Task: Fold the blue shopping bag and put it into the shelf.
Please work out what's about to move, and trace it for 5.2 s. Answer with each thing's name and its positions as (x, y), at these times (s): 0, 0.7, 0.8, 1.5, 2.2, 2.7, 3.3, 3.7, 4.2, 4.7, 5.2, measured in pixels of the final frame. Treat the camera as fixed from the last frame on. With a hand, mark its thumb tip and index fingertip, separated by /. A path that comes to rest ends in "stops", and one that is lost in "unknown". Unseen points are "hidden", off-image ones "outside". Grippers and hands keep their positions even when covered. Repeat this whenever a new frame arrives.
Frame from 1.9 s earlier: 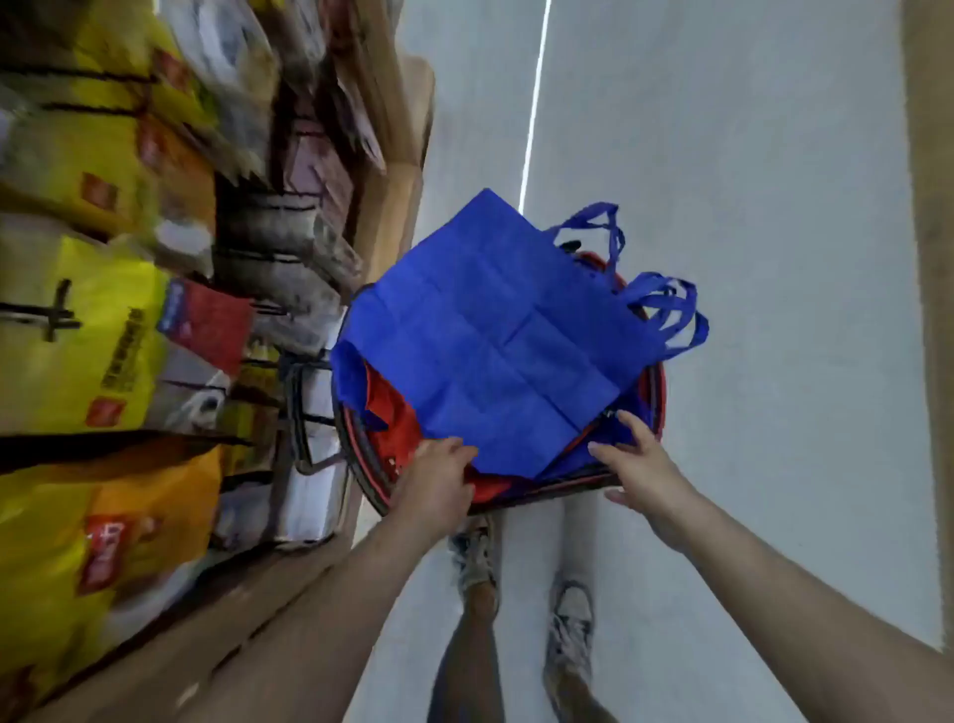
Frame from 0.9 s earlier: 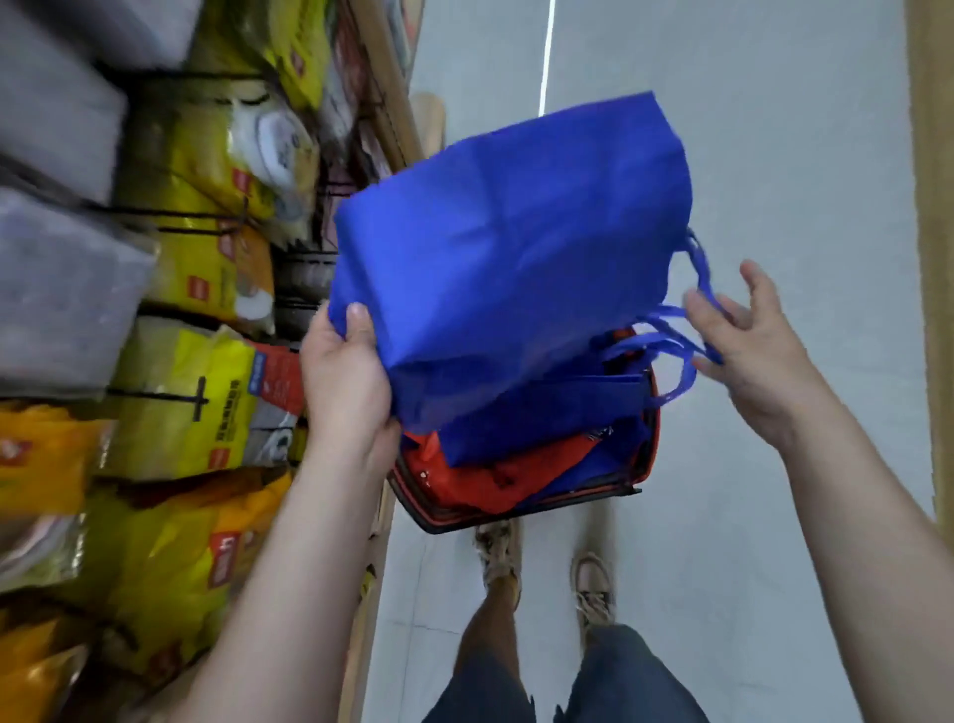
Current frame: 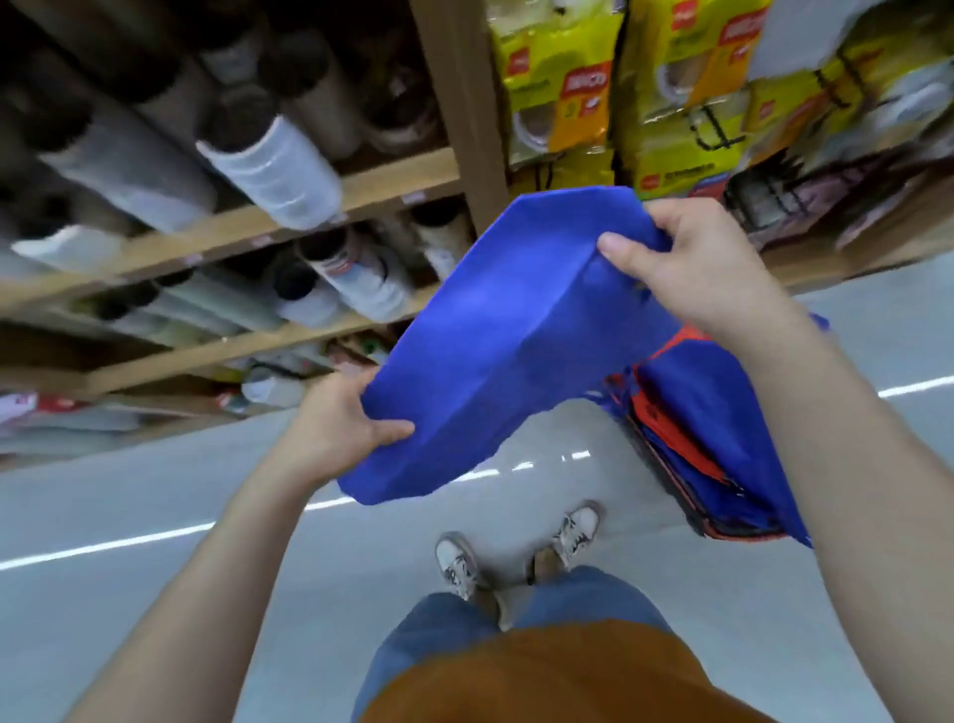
blue shopping bag: (507, 335) (38, 596) outside outside outside outside outside outside outside outside outside
left hand: (409, 428)/(404, 417) outside outside outside outside outside outside outside outside outside outside
right hand: (597, 241)/(608, 260) outside outside outside outside outside outside outside outside outside outside

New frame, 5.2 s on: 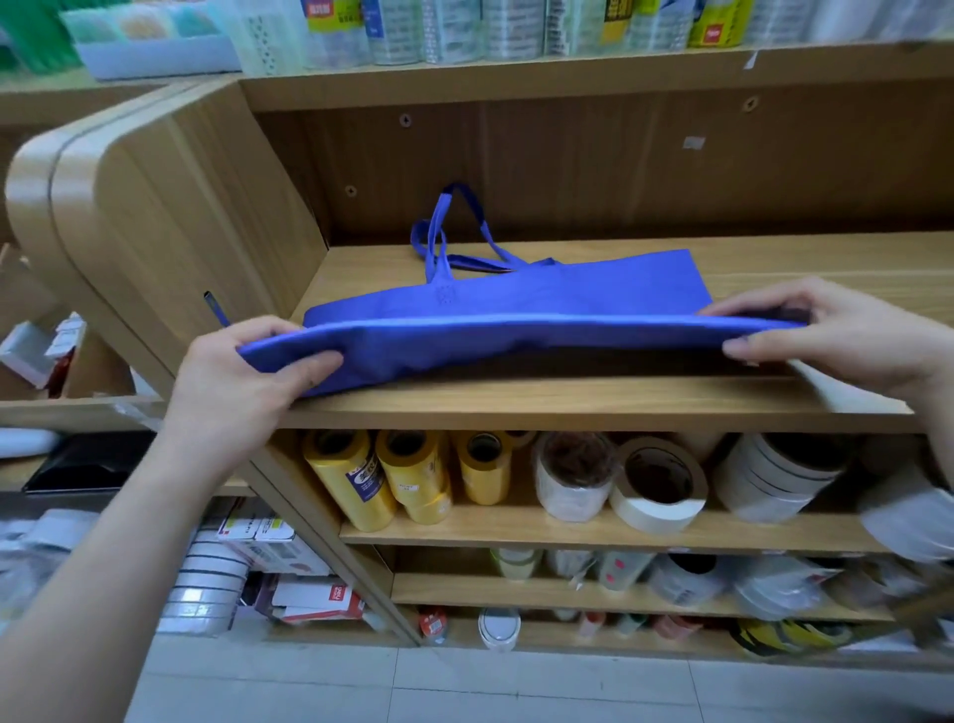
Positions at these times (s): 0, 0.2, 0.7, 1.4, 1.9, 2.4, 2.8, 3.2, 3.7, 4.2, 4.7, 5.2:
blue shopping bag: (514, 316) (513, 333) (522, 331) (497, 288) (496, 320) (509, 338) (510, 325) (518, 336) (558, 330) (602, 321) (645, 330) (678, 329)
left hand: (336, 354)/(327, 348) (333, 322)/(291, 301) (422, 435)/(405, 351) (454, 358)/(447, 345) (503, 432)/(501, 351) (462, 398)/(491, 373) (498, 319)/(456, 248) (513, 344)/(518, 248) (496, 362)/(513, 252) (388, 281)/(395, 280) (461, 313)/(458, 254) (485, 397)/(490, 397)
right hand: (733, 350)/(686, 318) (698, 291)/(704, 291) (555, 336)/(546, 307) (491, 323)/(514, 369) (504, 352)/(535, 287) (504, 288)/(499, 238) (529, 231)/(506, 268) (565, 269)/(517, 267) (541, 330)/(562, 317) (605, 317)/(634, 306) (630, 314)/(629, 309) (664, 307)/(647, 304)

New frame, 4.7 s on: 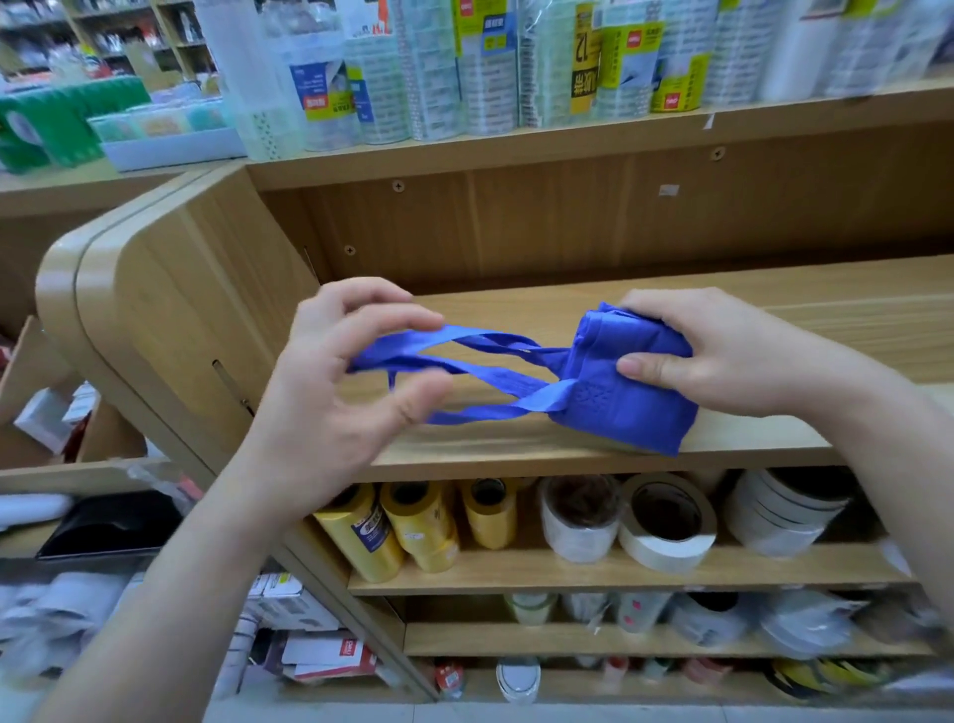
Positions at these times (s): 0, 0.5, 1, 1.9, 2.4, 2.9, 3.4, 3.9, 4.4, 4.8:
blue shopping bag: (626, 380) (659, 375) (615, 348) (733, 454) (666, 323) (615, 327) (627, 352) (660, 330) (627, 351) (614, 341)
left hand: (448, 377)/(445, 320) (477, 452)/(481, 452) (476, 214)/(536, 203) (578, 385)/(566, 341) (486, 157)/(561, 190) (595, 318)/(618, 248) (553, 316)/(547, 336) (631, 336)/(602, 305) (613, 354)/(597, 354) (587, 370)/(578, 314)
right hand: (614, 361)/(613, 356) (648, 351)/(632, 349) (616, 357)/(539, 281) (637, 432)/(613, 437) (629, 326)/(635, 277) (631, 344)/(565, 273) (623, 345)/(625, 292) (648, 313)/(649, 265) (619, 316)/(632, 296) (627, 302)/(631, 291)

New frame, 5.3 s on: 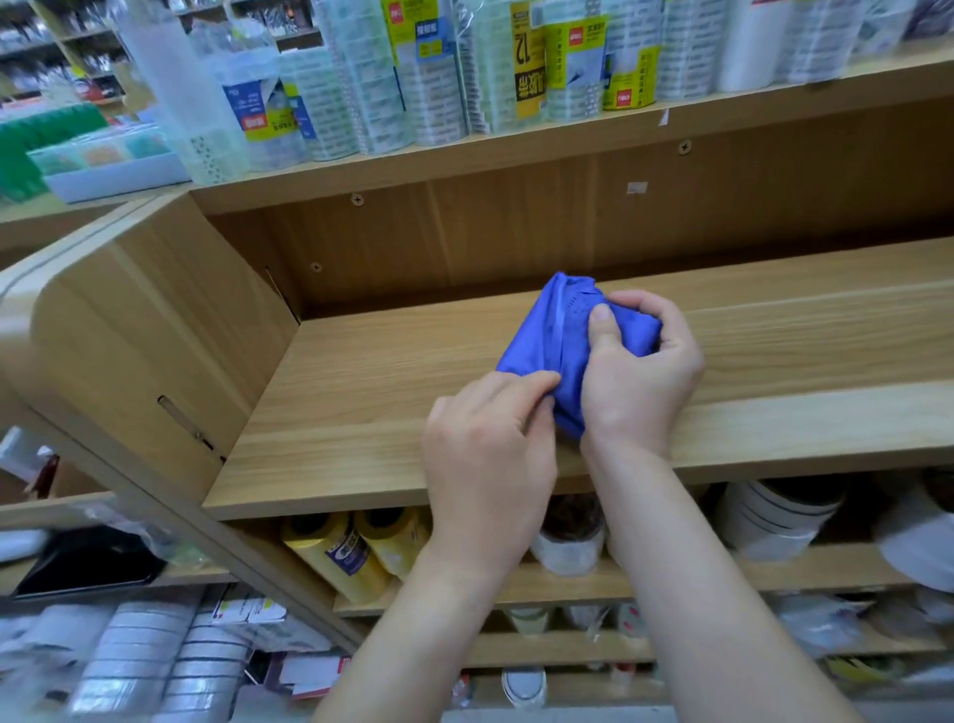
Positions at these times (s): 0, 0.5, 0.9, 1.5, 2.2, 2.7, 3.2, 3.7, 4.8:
blue shopping bag: (571, 350) (549, 361) (544, 332) (540, 415) (539, 467) (526, 409) (539, 383) (588, 457) outside
left hand: (544, 395)/(558, 374) (535, 386)/(503, 355) (554, 381)/(543, 371) (506, 380)/(504, 342) (526, 405)/(514, 400) (536, 372)/(523, 342) (561, 362)/(542, 374) (572, 404)/(563, 384) outside
right hand: (602, 310)/(608, 299) (526, 330)/(576, 306) (579, 296)/(586, 303) (505, 360)/(502, 355) (514, 400)/(520, 395) (579, 298)/(497, 370) (666, 317)/(592, 329) (597, 413)/(583, 359) outside

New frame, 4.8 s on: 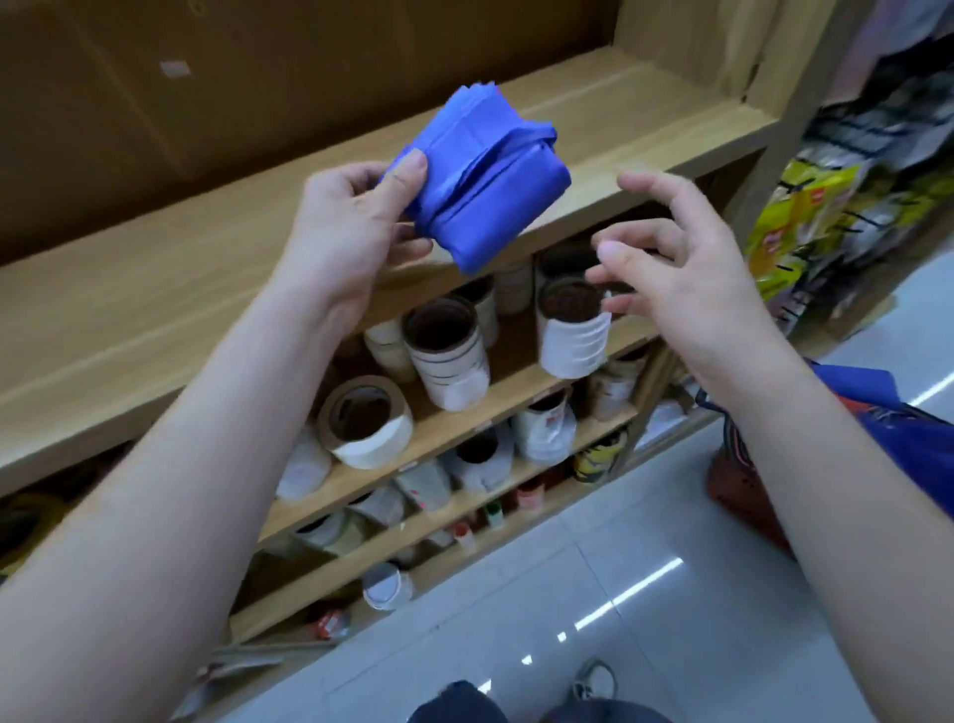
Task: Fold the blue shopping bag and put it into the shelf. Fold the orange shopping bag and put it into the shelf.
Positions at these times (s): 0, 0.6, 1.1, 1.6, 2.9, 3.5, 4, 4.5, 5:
blue shopping bag: (484, 176) (598, 84) (591, 52) (586, 35) hidden hidden hidden hidden (598, 44)
orange shopping bag with black patterned trim: (857, 405) (857, 405) (857, 405) (857, 405) (857, 405) (879, 431) outside outside outside
left hand: (423, 155)/(428, 176) (573, 45)/(553, 59) (599, 47)/(547, 28) (571, 41)/(534, 23) (831, 454)/(836, 456) (850, 418)/(874, 418) outside outside (886, 339)/(856, 328)
right hand: (603, 245)/(616, 180) (678, 110)/(676, 54) (629, 67)/(657, 8) (725, 75)/(727, 36) outside (944, 511)/(942, 503) outside outside outside

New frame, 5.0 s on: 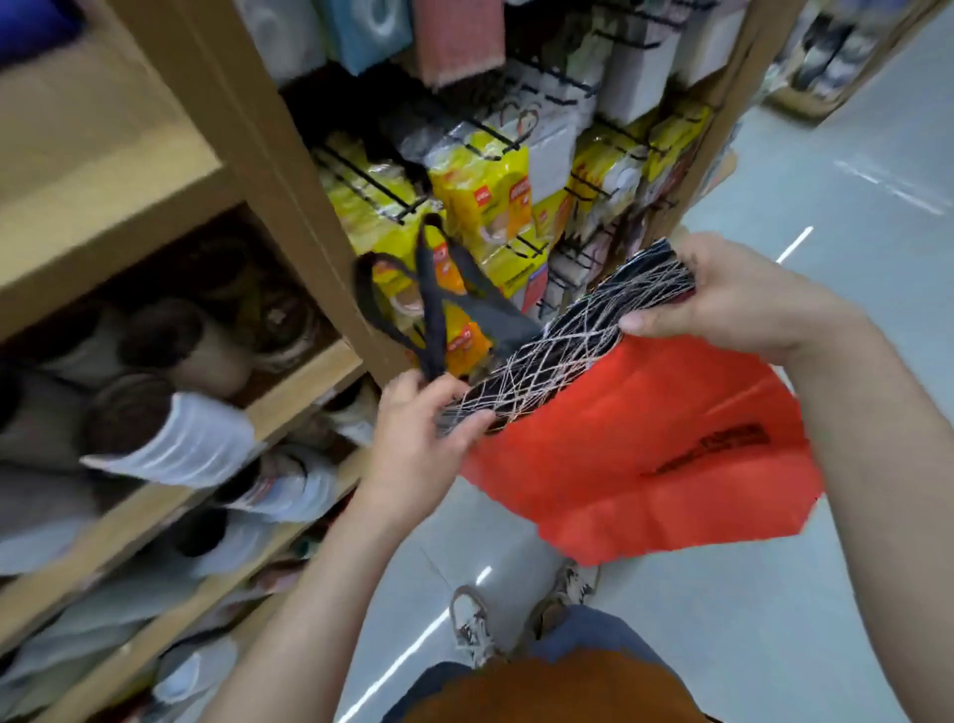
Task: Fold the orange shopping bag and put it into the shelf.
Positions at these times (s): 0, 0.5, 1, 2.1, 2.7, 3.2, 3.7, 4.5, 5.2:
orange shopping bag with black patterned trim: (634, 417) (346, 535) outside outside outside outside outside outside outside
left hand: (494, 414)/(474, 396) (72, 623)/(51, 590) unknown
right hand: (614, 331)/(608, 313) (212, 425)/(230, 387) unknown

